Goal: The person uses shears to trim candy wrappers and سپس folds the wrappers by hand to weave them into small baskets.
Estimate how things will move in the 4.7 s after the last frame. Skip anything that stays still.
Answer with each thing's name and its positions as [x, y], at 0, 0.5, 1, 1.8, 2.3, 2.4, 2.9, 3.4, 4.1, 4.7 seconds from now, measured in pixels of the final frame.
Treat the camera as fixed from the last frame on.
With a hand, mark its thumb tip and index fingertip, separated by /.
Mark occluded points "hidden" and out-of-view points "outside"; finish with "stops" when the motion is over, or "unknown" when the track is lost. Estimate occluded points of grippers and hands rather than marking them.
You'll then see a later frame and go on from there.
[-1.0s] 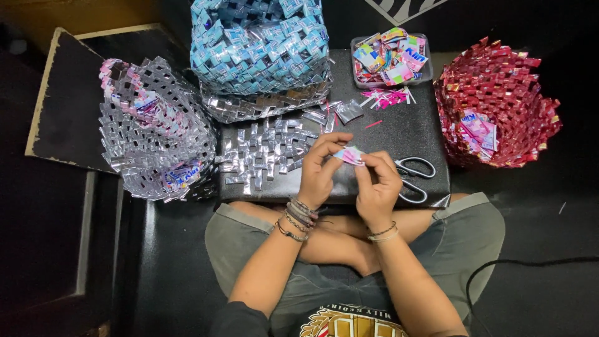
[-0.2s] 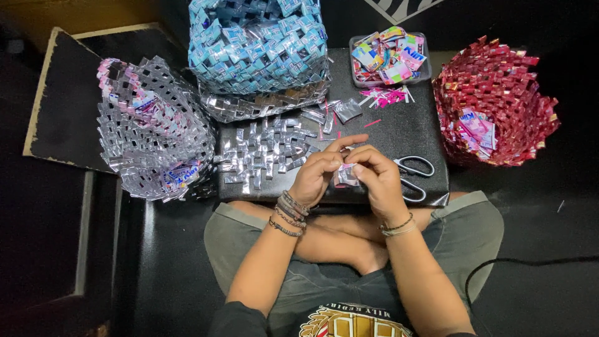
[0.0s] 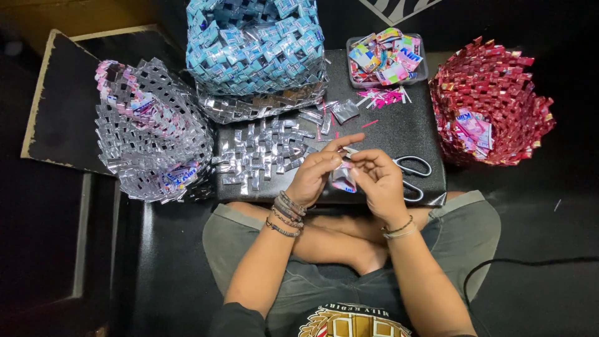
pink and silver foil wrapper: [343, 178] [354, 157] [364, 155] [353, 148] [351, 157] [351, 160] [347, 155] [346, 157] [335, 153] [346, 152]
left hand: [341, 160]/[352, 173] [330, 148]/[337, 146] [361, 160]/[359, 163] [349, 149]/[341, 146] [347, 150]/[340, 161] [349, 151]/[343, 162] [340, 148]/[334, 162] [344, 148]/[345, 161] [326, 141]/[333, 157] [340, 148]/[346, 156]
right hand: [352, 171]/[354, 158] [371, 160]/[375, 151] [364, 164]/[381, 142] [362, 162]/[384, 130] [350, 168]/[373, 132] [353, 167]/[372, 134] [360, 166]/[361, 129] [357, 165]/[360, 129] [348, 170]/[349, 134] [358, 165]/[367, 131]

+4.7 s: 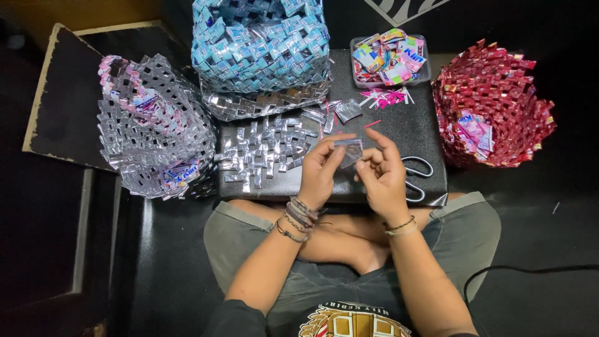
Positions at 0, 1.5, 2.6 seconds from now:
pink and silver foil wrapper: [349, 152] [344, 149] [362, 154]
right hand: [360, 164]/[370, 130] [357, 166]/[366, 137] [354, 158]/[357, 152]

